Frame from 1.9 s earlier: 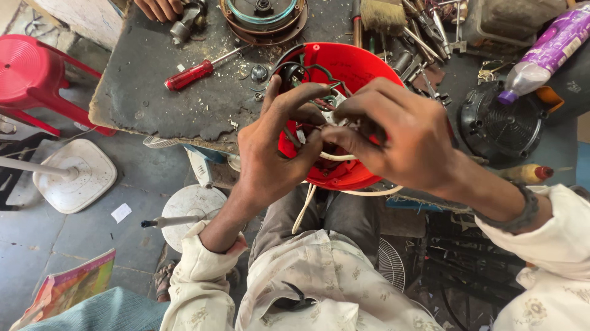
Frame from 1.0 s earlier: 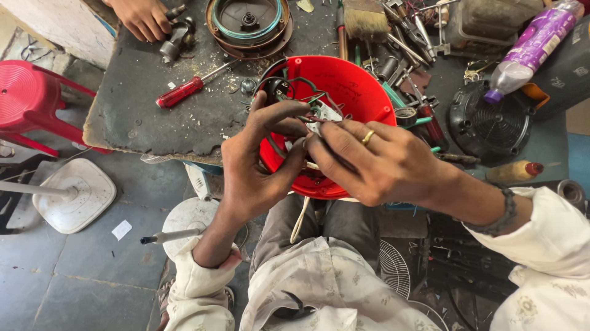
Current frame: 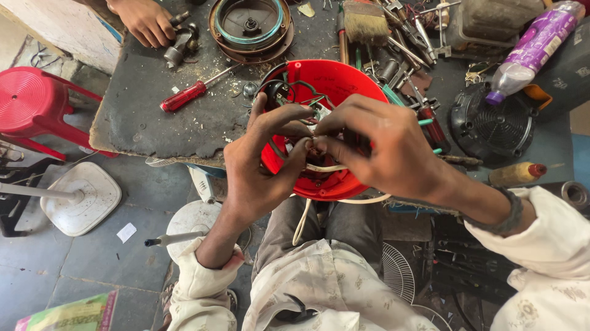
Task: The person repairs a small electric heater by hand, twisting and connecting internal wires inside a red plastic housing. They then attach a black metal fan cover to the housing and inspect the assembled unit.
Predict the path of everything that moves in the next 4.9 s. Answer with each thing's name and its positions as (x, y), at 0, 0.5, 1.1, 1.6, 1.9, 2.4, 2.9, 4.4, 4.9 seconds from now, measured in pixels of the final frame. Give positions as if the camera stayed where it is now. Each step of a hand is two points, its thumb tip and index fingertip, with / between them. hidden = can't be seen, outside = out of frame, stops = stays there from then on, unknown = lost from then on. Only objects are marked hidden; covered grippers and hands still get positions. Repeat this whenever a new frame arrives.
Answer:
roll of black electrical tape: (409, 113) (409, 113) (409, 113) (409, 113) (409, 113) (409, 113) (409, 113) (409, 113) (458, 126)
left hand: (300, 140)/(302, 105) (299, 134)/(310, 105) (297, 143)/(298, 128) (297, 135)/(296, 122) (299, 138)/(298, 117) (298, 136)/(304, 117) (294, 142)/(299, 129) (296, 153)/(298, 138) (312, 231)/(294, 212)
right hand: (326, 146)/(324, 127) (340, 122)/(331, 111) (313, 125)/(308, 115) (308, 153)/(306, 133) (300, 148)/(304, 138) (307, 145)/(313, 137) (308, 150)/(312, 139) (422, 128)/(424, 107) (435, 127)/(443, 116)

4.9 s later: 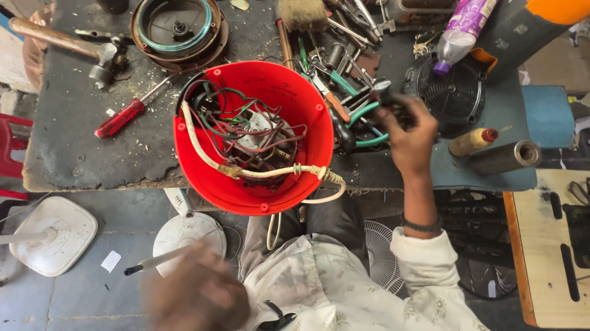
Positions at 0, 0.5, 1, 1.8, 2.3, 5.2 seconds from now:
roll of black electrical tape: (393, 109) (394, 151) (381, 158) (351, 270) (296, 63) hidden
left hand: (248, 261)/(225, 245) (397, 184)/(385, 140) (389, 180)/(383, 142) (382, 162)/(397, 116) outside/(320, 21) unknown
right hand: (378, 111)/(384, 97) (400, 173)/(402, 165) (409, 157)/(412, 153) (453, 187)/(433, 178) (376, 88)/(373, 99) outside

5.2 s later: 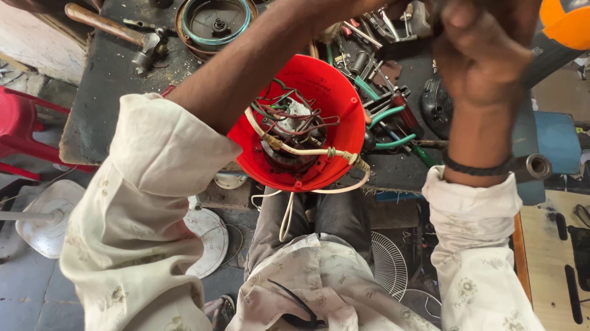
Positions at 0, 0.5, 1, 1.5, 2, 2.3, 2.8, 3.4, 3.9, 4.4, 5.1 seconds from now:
strip of black electrical tape: hidden hidden hidden hidden (307, 126) (294, 133) (296, 183) (323, 166) (328, 161) (341, 159) (275, 150)
right hand: (464, 7)/(467, 8) outside/(427, 1) (451, 108)/(455, 106) (417, 114)/(428, 110) (311, 124)/(330, 102) (288, 133)/(307, 105) (307, 210)/(299, 168) (332, 167)/(339, 156) (338, 163)/(337, 151) (346, 150)/(344, 141) (278, 150)/(282, 141)

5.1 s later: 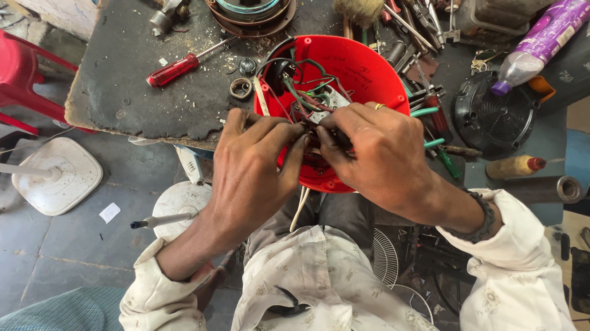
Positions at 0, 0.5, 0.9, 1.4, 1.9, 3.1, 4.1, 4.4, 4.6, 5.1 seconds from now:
red plastic heater housing with wiring: (331, 113) (332, 113) (337, 115) (337, 112) (336, 114) (326, 103) (320, 113) stops
strip of black electrical tape: (318, 136) hidden hidden hidden (314, 135) (328, 114) (306, 117) (306, 115) (306, 113) (316, 108)
left hand: (301, 143)/(300, 131) (305, 143)/(302, 131) (300, 144)/(303, 112) (300, 139)/(299, 125) (305, 132)/(301, 124) (300, 143)/(308, 119) (288, 142)/(283, 117) (297, 137)/(296, 112) (297, 138)/(297, 122) (301, 138)/(300, 123)
right hand: (321, 136)/(329, 127) (313, 138)/(319, 126) (316, 150)/(314, 128) (323, 148)/(327, 133) (325, 134)/(328, 135) (339, 126)/(326, 97) (313, 120)/(316, 130) (313, 119)/(318, 132) (315, 117)/(318, 131) (318, 100)/(335, 120)

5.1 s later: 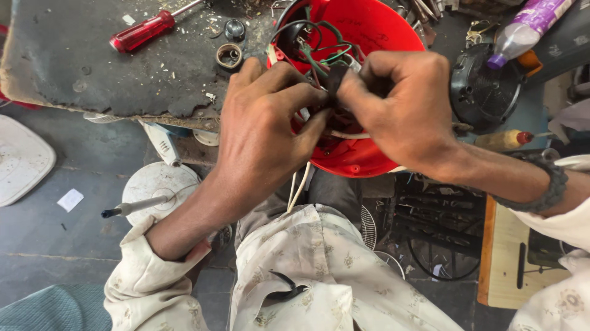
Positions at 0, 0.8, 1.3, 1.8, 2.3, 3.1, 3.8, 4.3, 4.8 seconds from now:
strip of black electrical tape: (336, 81) (326, 107) (341, 112) (332, 112) (347, 89) (351, 112) (343, 97) (336, 108) (327, 110)
right hand: (338, 71)/(356, 95) (337, 113)/(341, 95) (360, 103)/(348, 86) (340, 104)/(342, 87) (355, 79)/(381, 74) (365, 95)/(349, 75) (355, 88)/(378, 60) (344, 113)/(343, 111) (347, 110)/(336, 99)

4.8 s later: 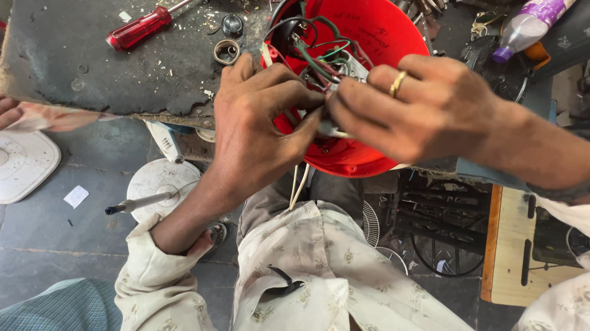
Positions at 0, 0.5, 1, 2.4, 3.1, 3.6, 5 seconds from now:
red plastic heater housing with wiring: (347, 85) (347, 85) (347, 86) (342, 89) (341, 85) (356, 77) (371, 76)
left hand: (318, 115)/(315, 100) (314, 118)/(311, 104) (317, 113)/(315, 102) (314, 116)/(313, 104) (317, 111)/(312, 100) (314, 111)/(321, 90) (309, 109)/(333, 84)
right hand: (347, 107)/(336, 95) (350, 108)/(331, 83) (344, 111)/(346, 111) (339, 115)/(345, 109) (330, 101)/(336, 92) (354, 95)/(346, 75) (442, 115)/(425, 135)

